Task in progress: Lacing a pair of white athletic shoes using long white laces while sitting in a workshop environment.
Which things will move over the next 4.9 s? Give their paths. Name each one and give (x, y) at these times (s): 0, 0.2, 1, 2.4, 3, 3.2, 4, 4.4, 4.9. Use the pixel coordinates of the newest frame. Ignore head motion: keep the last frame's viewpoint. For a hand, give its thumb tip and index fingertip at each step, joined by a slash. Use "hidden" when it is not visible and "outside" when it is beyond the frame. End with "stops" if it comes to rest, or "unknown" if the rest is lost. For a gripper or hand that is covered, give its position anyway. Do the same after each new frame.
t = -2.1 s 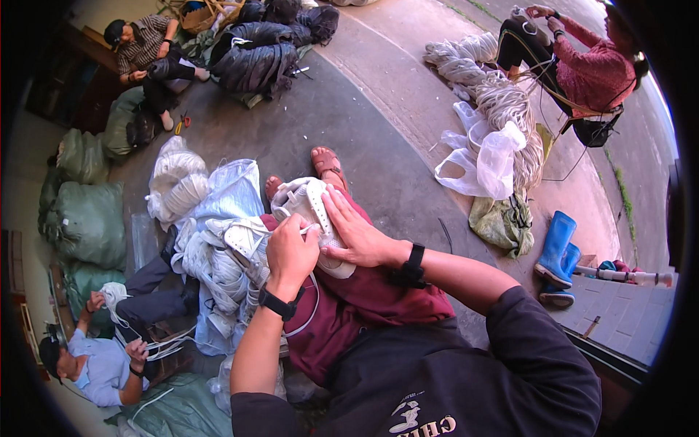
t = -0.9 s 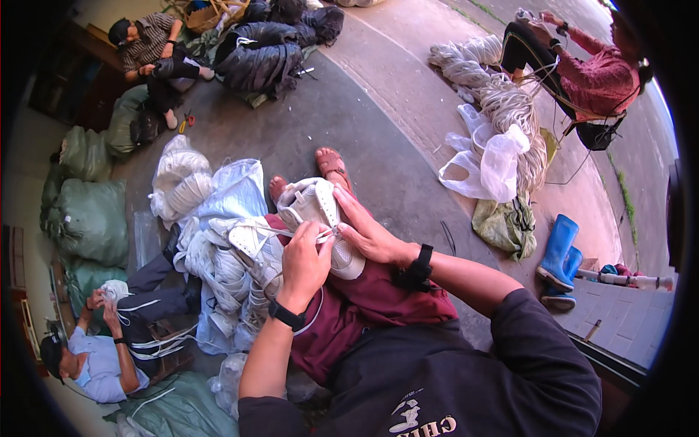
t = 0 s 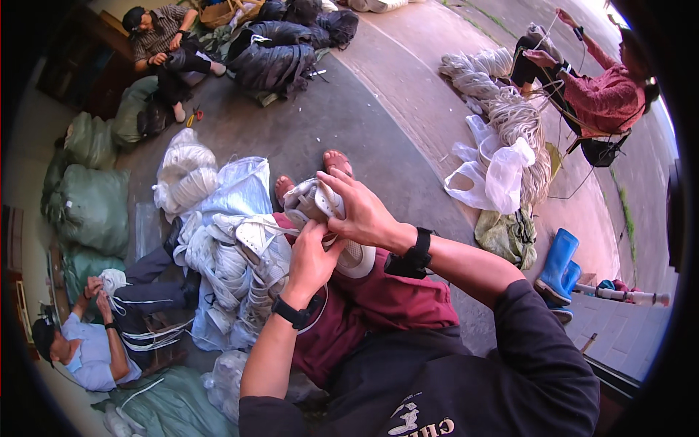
white athletic shoe: (331, 219) (327, 219) (324, 228) (325, 232) (329, 230) (329, 229) (334, 232) stops
long white shoelace: (319, 306) (317, 308) (303, 304) (294, 253) (292, 258) (289, 261) (286, 297) (354, 378) (377, 297)
left hand: (347, 237)/(339, 227) (344, 240)/(336, 226) (324, 254)/(321, 244) (298, 250)/(292, 247) (288, 257)/(282, 255) (280, 268)/(273, 261) (249, 310)/(250, 305) (338, 392)/(349, 375) (298, 285)/(290, 275)
right hand: (336, 219)/(326, 172) (334, 223)/(316, 176) (316, 239)/(298, 190) (318, 257)/(313, 200) (320, 260)/(328, 201) (321, 261)/(329, 201) (353, 298)/(356, 285) (372, 364)/(363, 356) (409, 338)/(412, 323)

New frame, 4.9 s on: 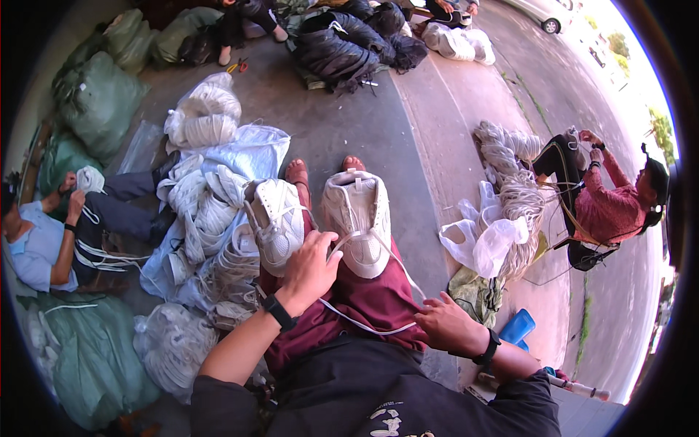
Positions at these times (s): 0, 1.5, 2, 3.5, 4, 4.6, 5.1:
white athletic shoe: (359, 222) (359, 222) (359, 222) (318, 236) (334, 224) (351, 211) (350, 215)
long white shoelace: (411, 284) (233, 261) (185, 293) (195, 301) (255, 272) (265, 263) (350, 285)
left hand: (341, 251)/(335, 239) (142, 276)/(140, 275) (112, 308)/(111, 309) (111, 335)/(112, 336) (112, 322)/(113, 327) (88, 285)/(86, 282) (322, 232)/(317, 239)
right hand: (420, 333)/(425, 320) (359, 347)/(360, 335) (317, 361)/(318, 351) (265, 238)/(281, 200) (319, 206)/(333, 168) (349, 243)/(355, 235) (363, 412)/(367, 388)

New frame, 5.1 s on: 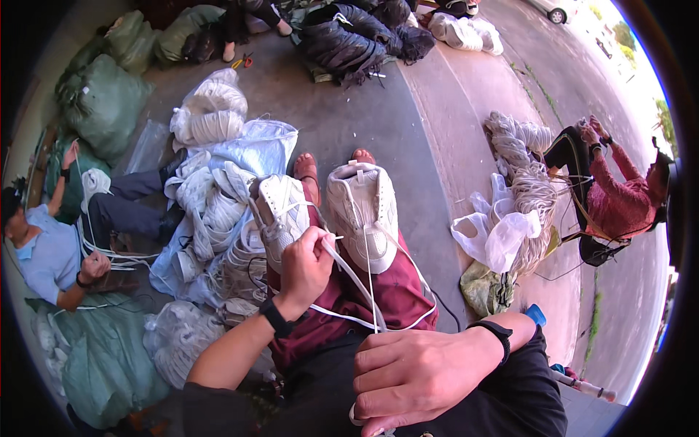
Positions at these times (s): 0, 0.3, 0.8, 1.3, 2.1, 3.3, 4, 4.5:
long white shoelace: (363, 293) (353, 293) (355, 294) (351, 295) (346, 301) (340, 308) (347, 309) (341, 315)
left hand: (333, 233)/(327, 240) (345, 225)/(341, 232) (349, 227)/(343, 233) (336, 234)/(345, 230) (350, 227)/(344, 227) (353, 233)/(350, 220) (354, 225)/(347, 218) (346, 221)/(341, 218)
right hand: (374, 431)/(379, 406) (375, 404)/(370, 385) (380, 397)/(374, 379) (382, 393)/(376, 377) (368, 202)/(392, 166) (362, 205)/(388, 169) (364, 206)/(390, 171) (356, 213)/(382, 174)

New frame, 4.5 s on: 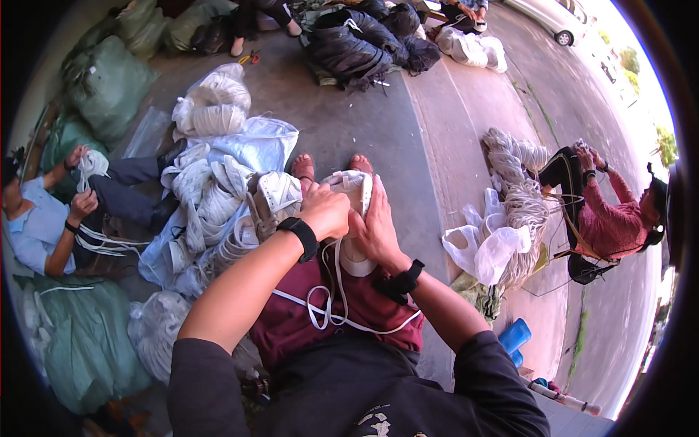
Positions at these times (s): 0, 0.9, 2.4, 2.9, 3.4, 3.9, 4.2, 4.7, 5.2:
long white shoelace: (331, 309) (333, 320) (331, 295) (331, 294) (358, 223) (379, 216) (367, 226) (354, 228) (377, 204)
left hand: (343, 218)/(338, 215) (340, 229)/(332, 228) (341, 233)/(339, 239) (349, 233)/(353, 247) (342, 230)/(348, 246) (333, 240)/(337, 254) (342, 241)/(344, 246) (350, 237)/(349, 241) (347, 253)/(338, 221)
right hand: (353, 211)/(382, 176) (347, 221)/(378, 185) (358, 219)/(359, 215) (359, 219)/(359, 215) (428, 165)/(418, 167) (553, 146)/(545, 143) (401, 202)/(401, 199) (374, 218)/(381, 214) (428, 163)/(436, 177)

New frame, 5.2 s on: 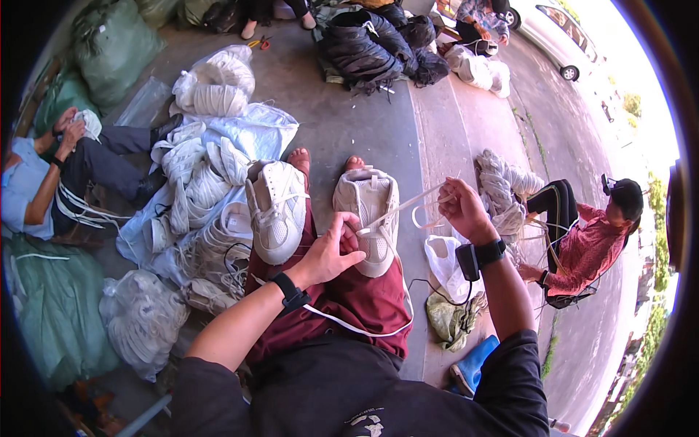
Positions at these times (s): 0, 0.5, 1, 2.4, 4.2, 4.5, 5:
white athletic shoe: (367, 219) (373, 218) (375, 217) (389, 213) (448, 230) (448, 230) (408, 218)
long white shoelace: (402, 208) (419, 194) (412, 191) (429, 273) (359, 268) (364, 232) (399, 262)
left hand: (367, 253)/(361, 220) (381, 251)/(353, 191) (390, 245)/(366, 183) (406, 240)/(407, 228) (331, 400)/(331, 352) (179, 209)/(174, 180) (385, 235)/(385, 215)
right hand: (453, 175)/(459, 189) (475, 149)/(477, 163) (459, 147)/(457, 154) (463, 254)/(454, 270) (420, 348)/(418, 341) (433, 326)/(434, 320) (412, 227)/(435, 196)

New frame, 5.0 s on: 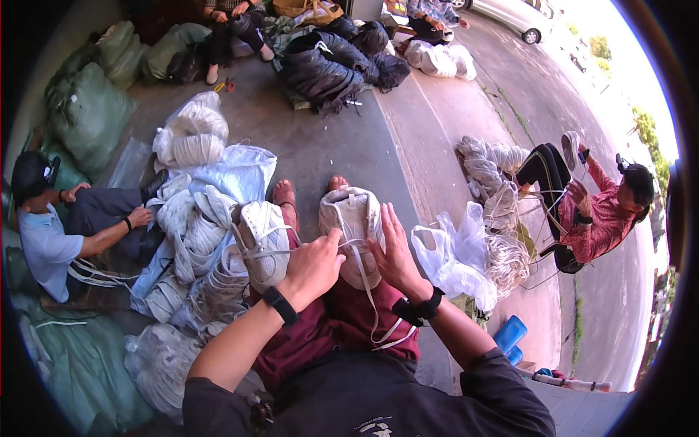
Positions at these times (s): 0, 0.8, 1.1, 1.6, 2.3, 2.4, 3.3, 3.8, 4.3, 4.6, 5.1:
white athletic shoe: (355, 235) (363, 234) (352, 239) (337, 252) (342, 240) (344, 240) (356, 234) (356, 234) (356, 234) (356, 234) (347, 236)
long white shoelace: (363, 275) (268, 240) (229, 261) (196, 285) (208, 263) (210, 264) (346, 321) (356, 322) (342, 318) (331, 314) (333, 323)
left hand: (344, 253)/(340, 235) (163, 237)/(159, 240) (100, 277)/(94, 274) (66, 308)/(68, 310) (50, 253)/(58, 256) (58, 235)/(69, 242) (340, 238)/(338, 244) (348, 241)/(344, 245) (327, 242)/(330, 244) (343, 240)/(337, 244) (337, 244)/(332, 241)
right hand: (373, 240)/(388, 205) (378, 236)/(390, 204) (374, 240)/(387, 207) (363, 253)/(371, 218) (356, 253)/(352, 249) (355, 261)/(360, 256) (384, 399)/(376, 380) (394, 396)/(387, 378) (382, 391)/(378, 375) (349, 379)/(346, 364) (368, 243)/(373, 205)

